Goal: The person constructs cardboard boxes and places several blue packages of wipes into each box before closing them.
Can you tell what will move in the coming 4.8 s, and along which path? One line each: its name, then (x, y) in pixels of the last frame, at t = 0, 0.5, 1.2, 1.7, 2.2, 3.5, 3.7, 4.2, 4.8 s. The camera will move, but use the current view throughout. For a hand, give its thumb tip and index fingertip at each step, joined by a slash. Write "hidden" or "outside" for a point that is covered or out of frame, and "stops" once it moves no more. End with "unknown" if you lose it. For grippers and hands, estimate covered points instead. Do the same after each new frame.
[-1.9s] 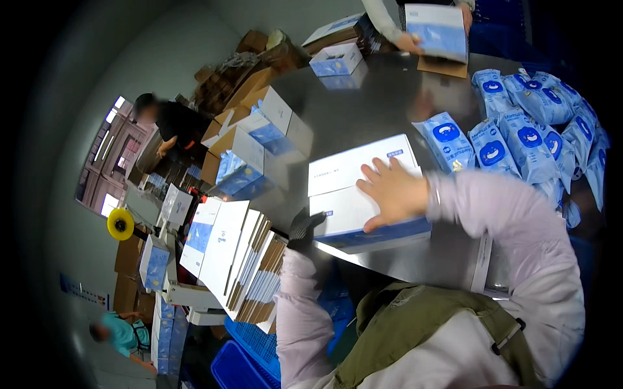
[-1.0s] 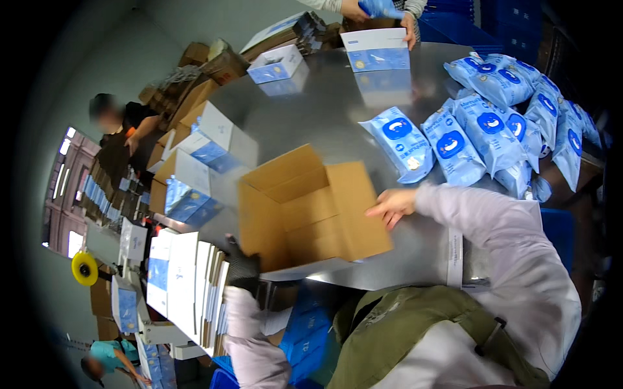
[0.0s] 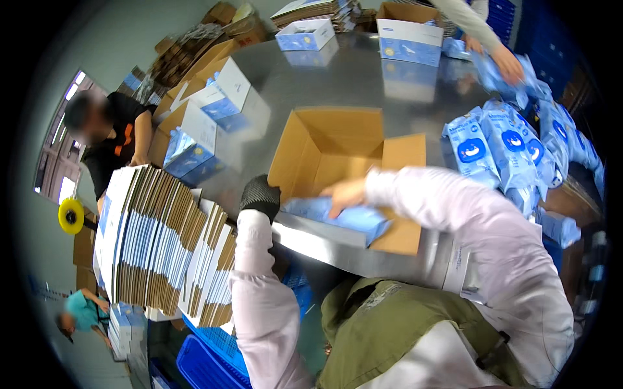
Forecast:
white and blue cardboard box: (346, 175) (306, 179) (306, 179) (306, 179) (306, 179) (391, 213) (393, 215) (381, 214) (366, 211)
blue pack of wipes: (336, 217) (288, 207) stops
blue pack of wipes: (471, 149) (470, 151) (394, 178) (425, 159) (293, 163) (372, 208) stops
blue pack of wipes: (509, 146) (509, 146) (445, 164) (454, 157) (308, 126) (399, 191) stops
clear plastic disc: hidden hidden hidden hidden hidden hidden (497, 258) (435, 203) (407, 199)
left hand: (275, 189)/(270, 181) (263, 160)/(250, 143) (398, 193)/(382, 179) (445, 196)/(419, 174) (309, 172)/(283, 175) (396, 294)/(405, 255) (397, 297)/(408, 257) (397, 293)/(410, 256) (395, 292)/(402, 255)
right hand: (334, 216)/(315, 202) (459, 169)/(473, 135) (473, 179)/(464, 158) (467, 171)/(459, 147) (320, 137)/(320, 114) (488, 265)/(486, 249) (496, 256)/(497, 249) (449, 213)/(440, 200) (416, 213)/(415, 185)

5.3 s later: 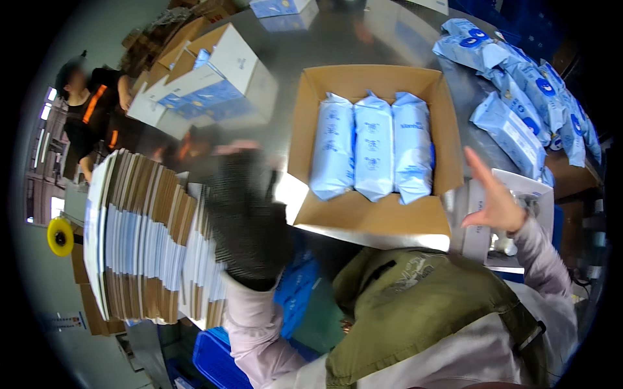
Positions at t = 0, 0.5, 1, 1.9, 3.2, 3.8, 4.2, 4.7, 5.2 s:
white and blue cardboard box: (372, 154) (226, 99) (220, 99) stops
white and blue cardboard box: (95, 219) (95, 230) (229, 107) (360, 154) (334, 143) (343, 134) (353, 150) (313, 140) (313, 140)
blue pack of wipes: (508, 134) (508, 134) (508, 134) (508, 134) (461, 158) (445, 107) (355, 110) (290, 179) (290, 179)
blue pack of wipes: hidden hidden hidden hidden hidden hidden hidden (477, 119) (442, 132)
blue pack of wipes: hidden hidden hidden hidden hidden (523, 110) (523, 110) (523, 110) (506, 110)
left hand: (279, 203)/(267, 157) (122, 211)/(103, 212) (112, 290)/(68, 242) (282, 179)/(293, 167) (266, 167)/(257, 151) (272, 157)/(264, 143) (279, 146)/(269, 143) (231, 115)/(217, 101) (438, 167)/(413, 120)
right hand: (467, 215)/(470, 155) (258, 127)/(249, 92) outside (393, 193)/(368, 141) (495, 175)/(470, 137) (460, 109)/(448, 79) (405, 124)/(359, 110) (466, 107)/(479, 87) (518, 125)/(507, 97)

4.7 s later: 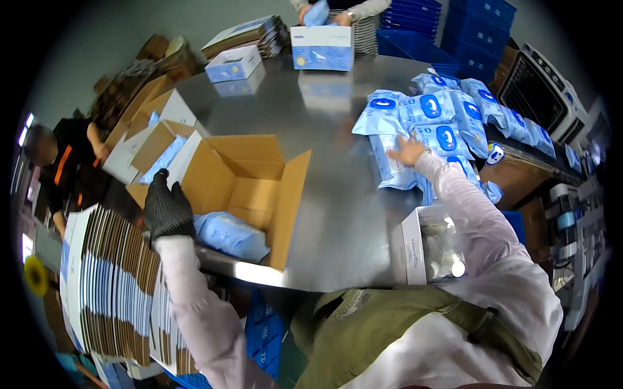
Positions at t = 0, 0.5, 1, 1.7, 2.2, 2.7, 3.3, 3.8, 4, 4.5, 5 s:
white and blue cardboard box: (241, 202) (241, 202) (241, 202) (240, 208) (286, 213) (302, 222) (303, 216) (298, 220) (298, 219) (264, 208) (158, 173)
blue pack of wipes: (392, 161) (355, 181) (343, 177) (239, 207) (295, 216) stops
blue pack of wipes: (438, 140) (423, 146) (381, 160) (247, 178) (314, 199) (314, 199) (314, 199) (314, 199) (314, 199) (314, 199) hidden
clear plastic disc: hidden hidden hidden hidden hidden (452, 232) (359, 209) hidden hidden hidden hidden
left hand: (178, 184)/(167, 172) (358, 212)/(331, 176) (366, 217)/(334, 196) (301, 213)/(269, 205) (317, 268)/(323, 239) (328, 279)/(339, 251) (346, 284)/(346, 251) (345, 283)/(345, 251) (348, 286)/(344, 252) (260, 267)/(262, 250) (107, 249)/(78, 247)
right hand: (382, 153)/(395, 132) (441, 155)/(426, 132) (396, 159)/(384, 140) (269, 186)/(269, 165) (450, 256)/(438, 235) (458, 230)/(451, 226) (372, 211)/(366, 202) (447, 236)/(443, 231) (440, 211)/(440, 206) (352, 251)/(330, 197) (199, 203)/(188, 183)

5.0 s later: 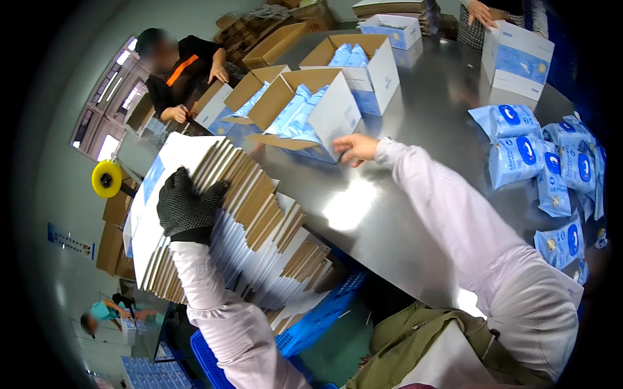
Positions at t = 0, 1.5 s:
white and blue cardboard box: (304, 117) (339, 113)
white and blue cardboard box: (164, 194) (490, 284)
left hand: (222, 185)/(181, 171) (342, 348)/(335, 314)
right hand: (344, 163)/(335, 138) (549, 180)/(543, 125)

